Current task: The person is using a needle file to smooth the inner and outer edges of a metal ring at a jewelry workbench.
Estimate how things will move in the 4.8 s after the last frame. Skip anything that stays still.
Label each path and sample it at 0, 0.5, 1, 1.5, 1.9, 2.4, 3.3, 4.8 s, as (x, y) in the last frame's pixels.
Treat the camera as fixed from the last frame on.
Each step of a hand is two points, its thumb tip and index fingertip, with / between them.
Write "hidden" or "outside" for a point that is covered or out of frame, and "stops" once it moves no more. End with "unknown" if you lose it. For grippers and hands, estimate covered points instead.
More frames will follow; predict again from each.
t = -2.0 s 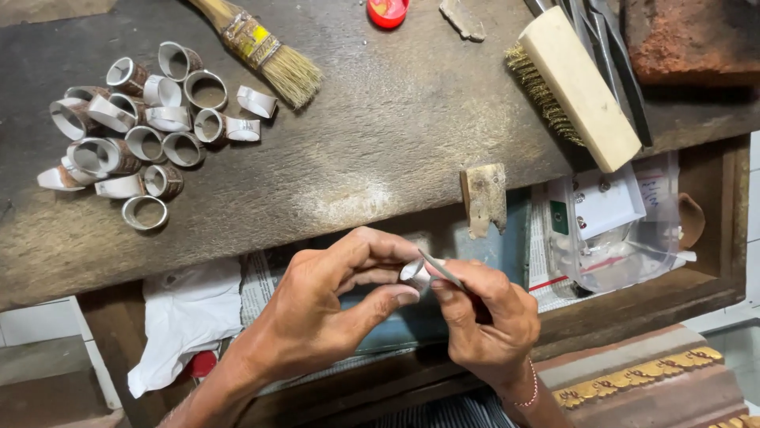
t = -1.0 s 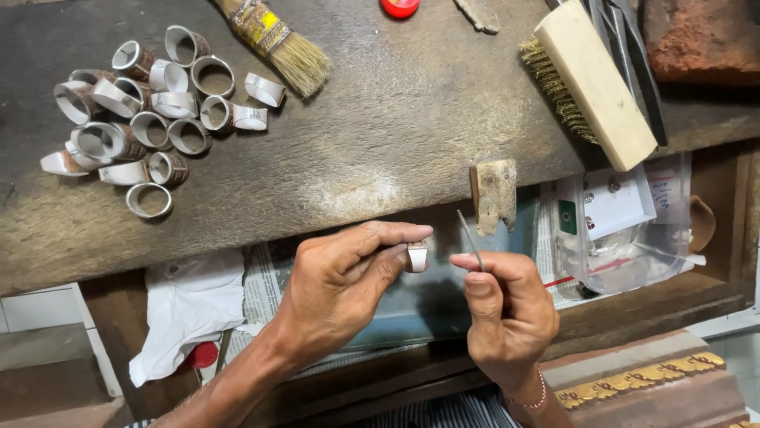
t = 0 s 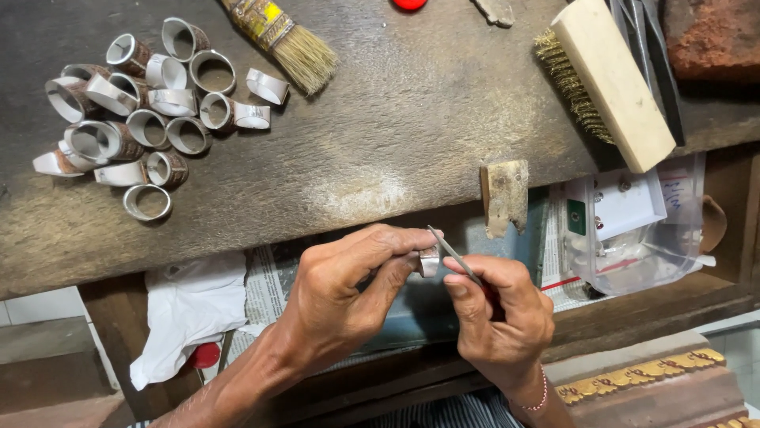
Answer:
needle file: (455, 256) (437, 255) (448, 245) (457, 240) (454, 239) (451, 238) (439, 236) (408, 231)
left hand: (415, 258)/(431, 239) (416, 257)/(432, 250) (431, 275)/(432, 243) (430, 282)/(430, 253) (428, 282)/(433, 255) (427, 277)/(432, 247) (415, 266)/(429, 258) (404, 258)/(419, 263)
right hand: (457, 279)/(458, 263) (445, 278)/(452, 262) (458, 272)/(460, 255) (465, 271)/(462, 249) (464, 269)/(456, 247) (460, 269)/(455, 246) (453, 266)/(448, 244) (439, 268)/(435, 233)

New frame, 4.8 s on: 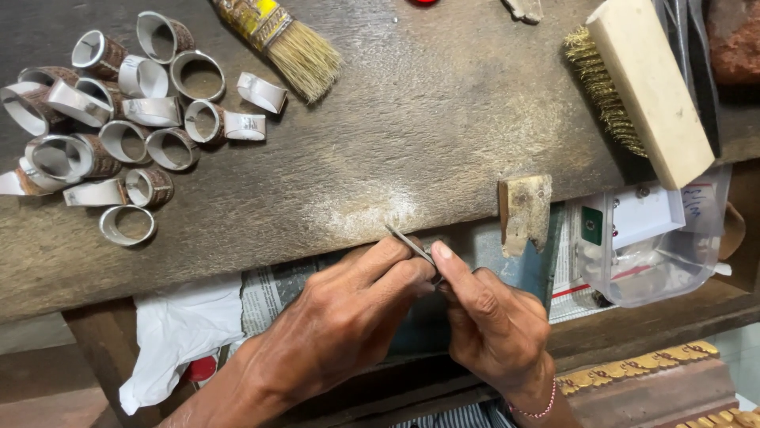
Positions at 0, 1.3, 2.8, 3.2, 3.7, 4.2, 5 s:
silver ring: (435, 272) (441, 282) (401, 236) (396, 239) (404, 240) (425, 283) (420, 259)
needle file: (416, 248) (466, 251) (416, 232) (404, 209) (418, 209) (420, 227) (433, 220)
left hand: (412, 283)/(429, 288) (438, 303)/(430, 295) (375, 262)/(395, 255) (372, 265)/(388, 254) (386, 267)/(395, 255) (427, 323)/(408, 306) (398, 290)/(425, 234)
right hand: (449, 289)/(445, 252) (482, 288)/(489, 259) (472, 286)/(442, 248) (463, 265)/(429, 223) (459, 271)/(453, 226) (461, 274)/(452, 233) (464, 272)/(462, 231)

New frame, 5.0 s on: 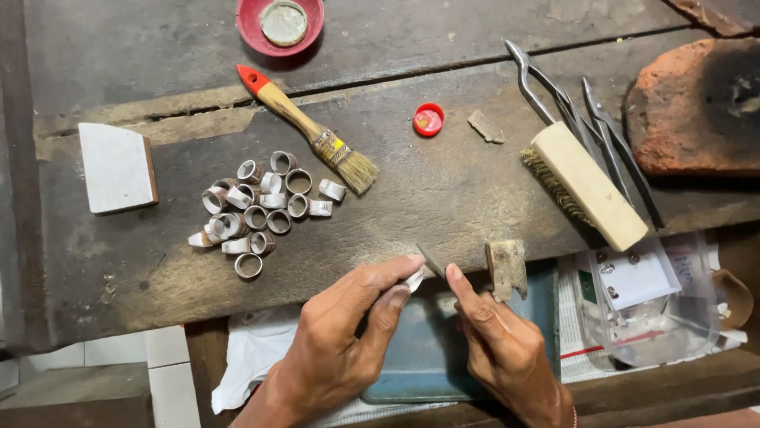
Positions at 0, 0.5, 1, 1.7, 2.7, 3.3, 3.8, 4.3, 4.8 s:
silver ring: (413, 279) (395, 234) (396, 236) (374, 229) (369, 243) (373, 244) (386, 255) stops
needle file: (437, 269) (432, 264) (431, 266) (433, 267) (429, 269) (431, 272) (435, 268) (419, 273) (415, 276)
left hand: (400, 297)/(416, 265) (392, 250)/(398, 235) (398, 247)/(393, 245) (351, 245)/(368, 218) (367, 255)/(374, 221) (375, 259)/(372, 244) (395, 273)/(368, 229) (392, 271)/(381, 248) (387, 265)/(381, 252)
right hand: (463, 311)/(456, 275) (486, 305)/(455, 275) (477, 299)/(452, 272) (467, 305)/(451, 270) (457, 307)/(446, 269) (464, 309)/(449, 271) (471, 313)/(452, 280) (454, 317)/(437, 282) (459, 318)/(434, 287)

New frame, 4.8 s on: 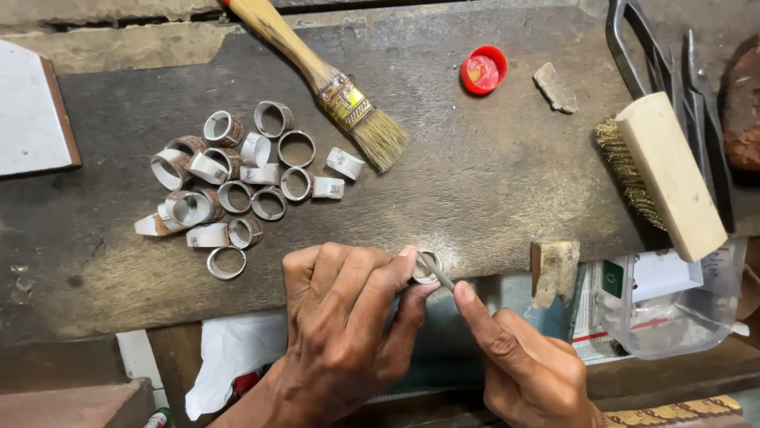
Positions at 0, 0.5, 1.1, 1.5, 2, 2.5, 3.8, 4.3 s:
needle file: (439, 275) (448, 273) (447, 273) (421, 246) (442, 271) (466, 274) (446, 276) (447, 278)
right hand: (490, 328)/(467, 294) (498, 323)/(476, 291) (499, 328)/(480, 293) (479, 298)/(453, 267) (496, 316)/(468, 286) (493, 333)/(492, 291) (489, 332)/(471, 301) (490, 335)/(476, 302)

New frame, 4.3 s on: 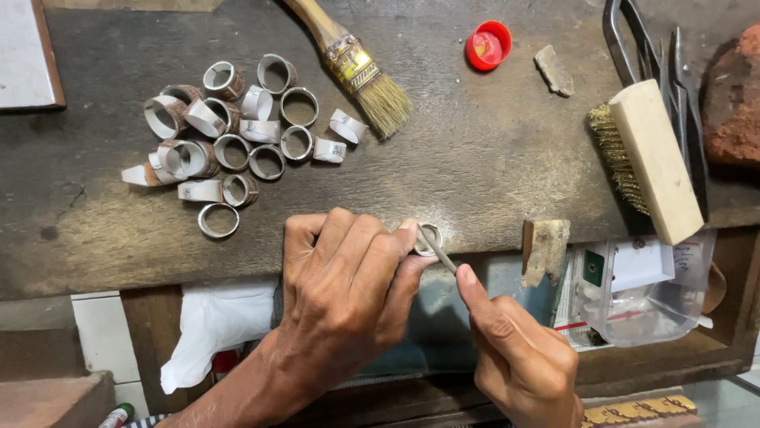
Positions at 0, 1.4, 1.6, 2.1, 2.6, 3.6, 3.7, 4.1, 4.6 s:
silver ring: (426, 239) (431, 241) (430, 237) (429, 237) (431, 242) (433, 244) (435, 244) (436, 248) (437, 252)
needle file: (439, 253) (446, 234) (440, 249) (441, 252) (441, 251) (432, 232) (436, 235) (435, 231) (428, 227)
left hand: (426, 249)/(412, 236) (429, 246)/(414, 244) (426, 249)/(415, 238) (427, 247)/(413, 240) (433, 254)/(417, 244) (440, 253)/(416, 247) (440, 253)/(419, 244) (438, 253)/(418, 251) (433, 257)/(423, 253)
right hand: (478, 311)/(467, 276) (479, 296)/(475, 257) (474, 306)/(466, 271) (487, 304)/(468, 272) (486, 303)/(467, 270) (485, 286)/(463, 253) (488, 296)/(472, 260) (488, 291)/(464, 255) (481, 289)/(457, 254)

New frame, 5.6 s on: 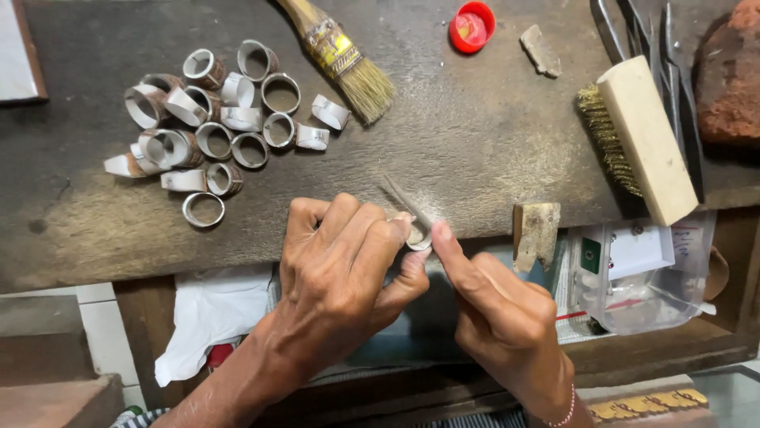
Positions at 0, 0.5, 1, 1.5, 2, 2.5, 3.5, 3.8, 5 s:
needle file: (412, 207) (413, 205) (411, 205) (411, 201) (416, 207) (417, 200) (412, 198) (414, 201) (433, 232)
right hand: (468, 269)/(441, 232) (466, 265)/(444, 231) (461, 269)/(441, 233) (465, 264)/(443, 228) (467, 271)/(446, 234) (464, 264)/(445, 228) (461, 267)/(444, 230) (458, 267)/(445, 230) (469, 294)/(460, 261)

